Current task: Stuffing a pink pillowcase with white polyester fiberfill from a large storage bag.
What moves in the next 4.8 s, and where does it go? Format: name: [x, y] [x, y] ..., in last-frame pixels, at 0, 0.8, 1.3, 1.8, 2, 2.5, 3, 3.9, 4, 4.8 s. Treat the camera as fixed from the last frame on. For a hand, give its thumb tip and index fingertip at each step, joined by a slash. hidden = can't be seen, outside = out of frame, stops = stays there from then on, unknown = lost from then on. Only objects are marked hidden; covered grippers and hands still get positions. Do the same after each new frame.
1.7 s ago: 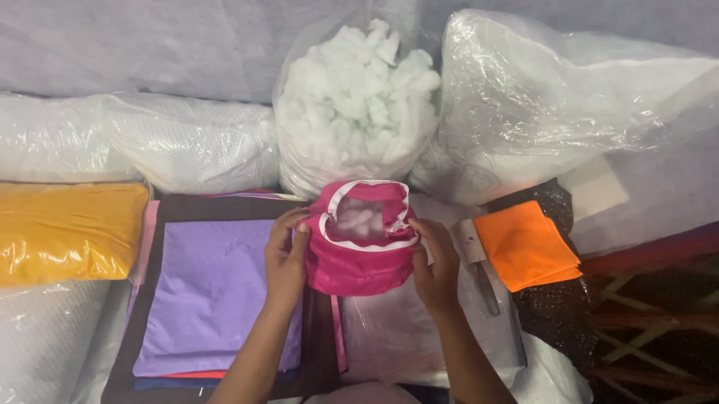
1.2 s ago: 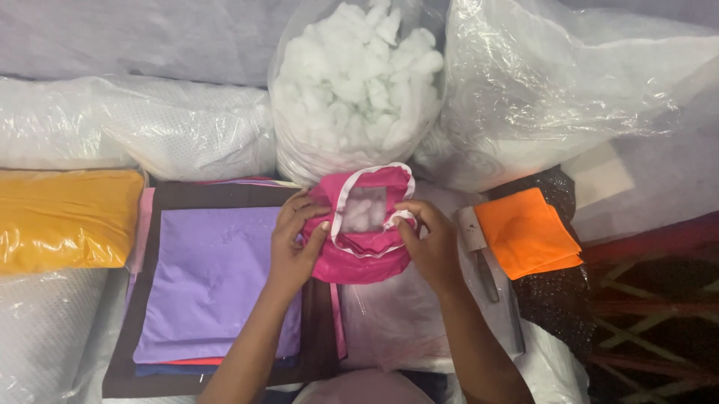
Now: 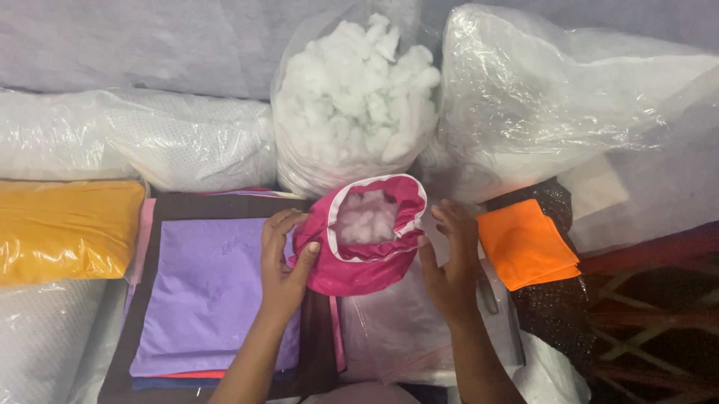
tuft of white fiberfill: hidden hidden [377, 64] [366, 93] [364, 94] [375, 79] [451, 126] [381, 208] [377, 212] hidden
left hand: [315, 241]/[305, 219] [282, 234]/[284, 216] [264, 209]/[263, 194] [356, 117]/[355, 37] [347, 99]/[352, 95] [343, 92]/[343, 63] [329, 106]/[345, 106] [337, 104]/[356, 92] [328, 102]/[347, 82] [340, 94]/[361, 65]
right hand: [425, 236]/[433, 210] [420, 108]/[401, 90] [371, 66]/[374, 57] [367, 104]/[368, 83] [378, 94]/[380, 82] [398, 82]/[407, 74] [468, 129]/[481, 123] [391, 214]/[389, 210] [387, 213]/[385, 217] [374, 224]/[371, 222]

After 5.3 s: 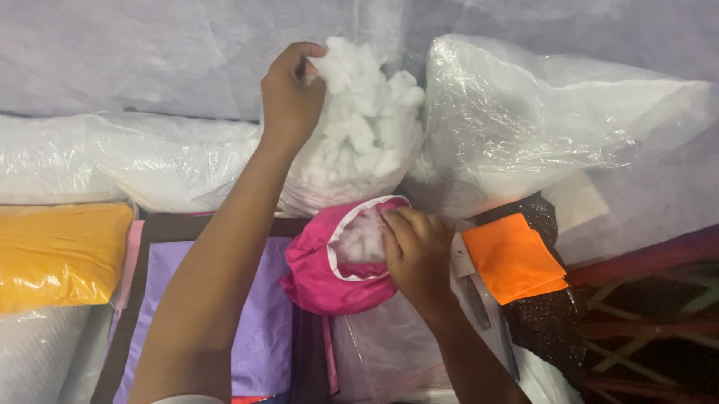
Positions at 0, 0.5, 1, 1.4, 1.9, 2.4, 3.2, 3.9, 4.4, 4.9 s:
pink pillowcase with white zipper: [345, 258] [354, 260] [354, 260] [354, 260] [354, 260] [357, 258] [360, 261] [356, 259] stops
tuft of white fiberfill: [328, 65] [350, 99] [419, 109] [410, 189] [442, 210] [374, 243] hidden hidden hidden hidden
left hand: [308, 85]/[324, 57] [342, 122]/[343, 69] [336, 112]/[334, 99] [399, 185]/[398, 124] [342, 201]/[348, 190] [357, 249]/[363, 237] [361, 290]/[357, 243] [344, 273]/[351, 265] [341, 272]/[345, 265] [346, 271]/[350, 259]
right hand: [386, 227]/[383, 212] [372, 116]/[364, 105] [431, 107]/[440, 98] [412, 190]/[419, 186] [453, 216]/[458, 212] [379, 248]/[384, 241] [408, 256]/[411, 261] [409, 270]/[395, 254] [397, 260]/[383, 251] [390, 260]/[379, 254]

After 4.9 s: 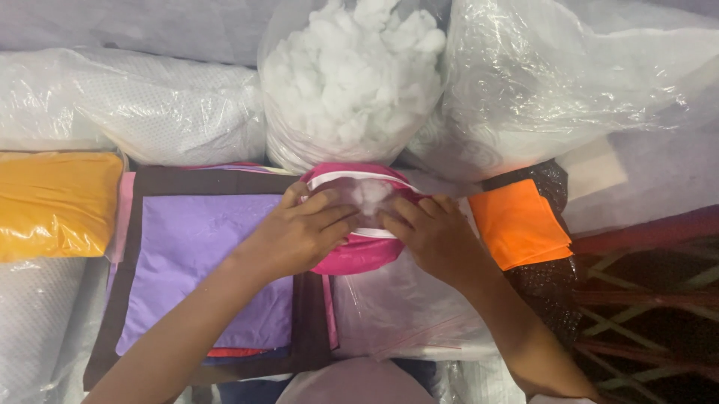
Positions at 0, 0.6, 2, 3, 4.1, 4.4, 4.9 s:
tuft of white fiberfill: hidden hidden hidden [385, 65] [361, 52] [431, 13] [371, 153]
left hand: [352, 235]/[356, 222] [351, 227]/[351, 204] [323, 221]/[318, 195] [293, 208]/[292, 188] [338, 75]/[337, 68] [318, 61]/[316, 56] [341, 40]/outside
right hand: [397, 224]/[385, 217] [402, 220]/[400, 212] [414, 206]/[408, 165] [392, 71]/[386, 59] [384, 46]/[375, 39] [435, 17]/[448, 3] [395, 163]/[396, 151]

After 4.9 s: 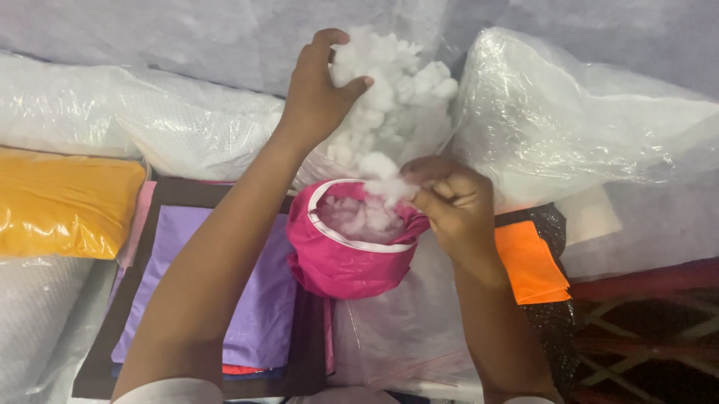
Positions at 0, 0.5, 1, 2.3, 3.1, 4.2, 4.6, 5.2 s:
tuft of white fiberfill: [388, 180] [350, 206] hidden hidden hidden hidden hidden hidden
tuft of white fiberfill: hidden hidden hidden [395, 93] [467, 71] [491, 103] [386, 105] [409, 87]
left hand: [368, 81]/[346, 42] [333, 115]/[339, 88] [347, 150]/[361, 93] [350, 97]/[365, 82] [356, 91]/[363, 74] [371, 85]/[354, 44] [357, 97]/[372, 85] [339, 45]/[345, 39]
right hand: [409, 191]/[411, 180] [354, 207]/[357, 204] [398, 185]/[389, 170] [431, 102]/[432, 84] [470, 76]/[478, 73] [461, 104]/[469, 90] [381, 118]/[394, 110] [391, 97]/[401, 84]

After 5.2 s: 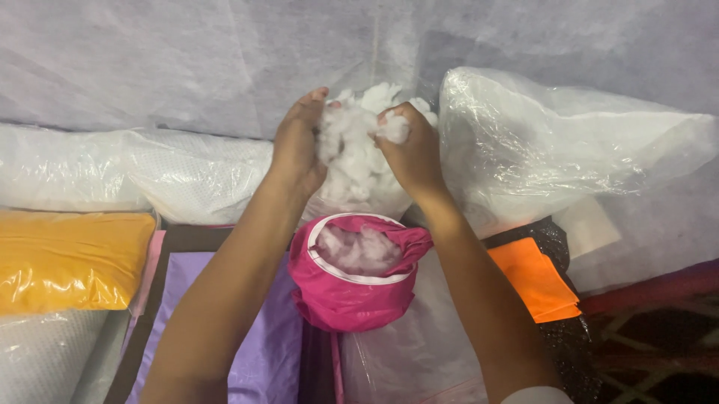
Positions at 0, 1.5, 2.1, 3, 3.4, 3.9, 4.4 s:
tuft of white fiberfill: [388, 127] [424, 139] [386, 221] [378, 244] [373, 249] hidden hidden
left hand: [320, 98]/[327, 91] [284, 112]/[277, 90] [375, 221]/[374, 215] [352, 250]/[348, 224] [338, 248]/[354, 233] [326, 272]/[346, 239] [322, 291]/[338, 255]
right hand: [373, 137]/[381, 125] [409, 140]/[413, 114] [382, 224]/[382, 207] [410, 260]/[400, 237] [411, 242]/[404, 239] [404, 248]/[394, 243] [391, 276]/[382, 268]

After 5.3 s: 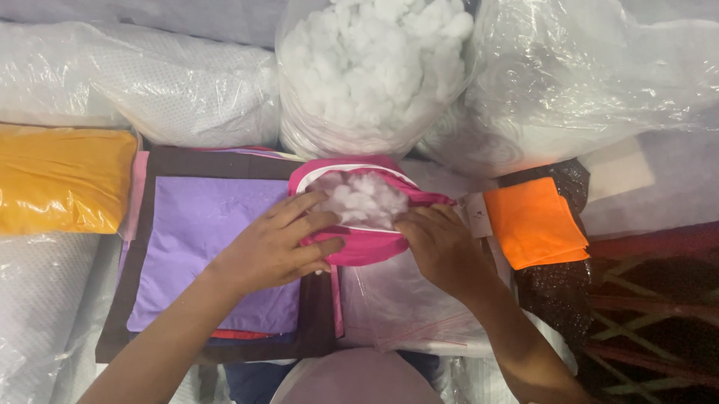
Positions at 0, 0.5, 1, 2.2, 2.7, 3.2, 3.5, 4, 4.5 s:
pink pillowcase with white zipper: [359, 212] [347, 211] [345, 210] [363, 221] [356, 222] [355, 222] [354, 227] [354, 222] [349, 221]
left hand: [337, 267]/[343, 241] [319, 227]/[334, 222] [329, 286]/[323, 264] [330, 206]/[301, 165] [311, 188]/[305, 172] [304, 179]/[294, 161] [292, 188]/[281, 172] [303, 220]/[294, 172] [316, 207]/[320, 194]
right hand: [403, 228]/[394, 225] [379, 239]/[371, 208] [383, 237]/[378, 214] [443, 216]/[439, 217] [434, 212]/[431, 208] [450, 208]/[454, 196] [453, 219]/[455, 200] [430, 224]/[436, 214] [373, 224]/[367, 199]

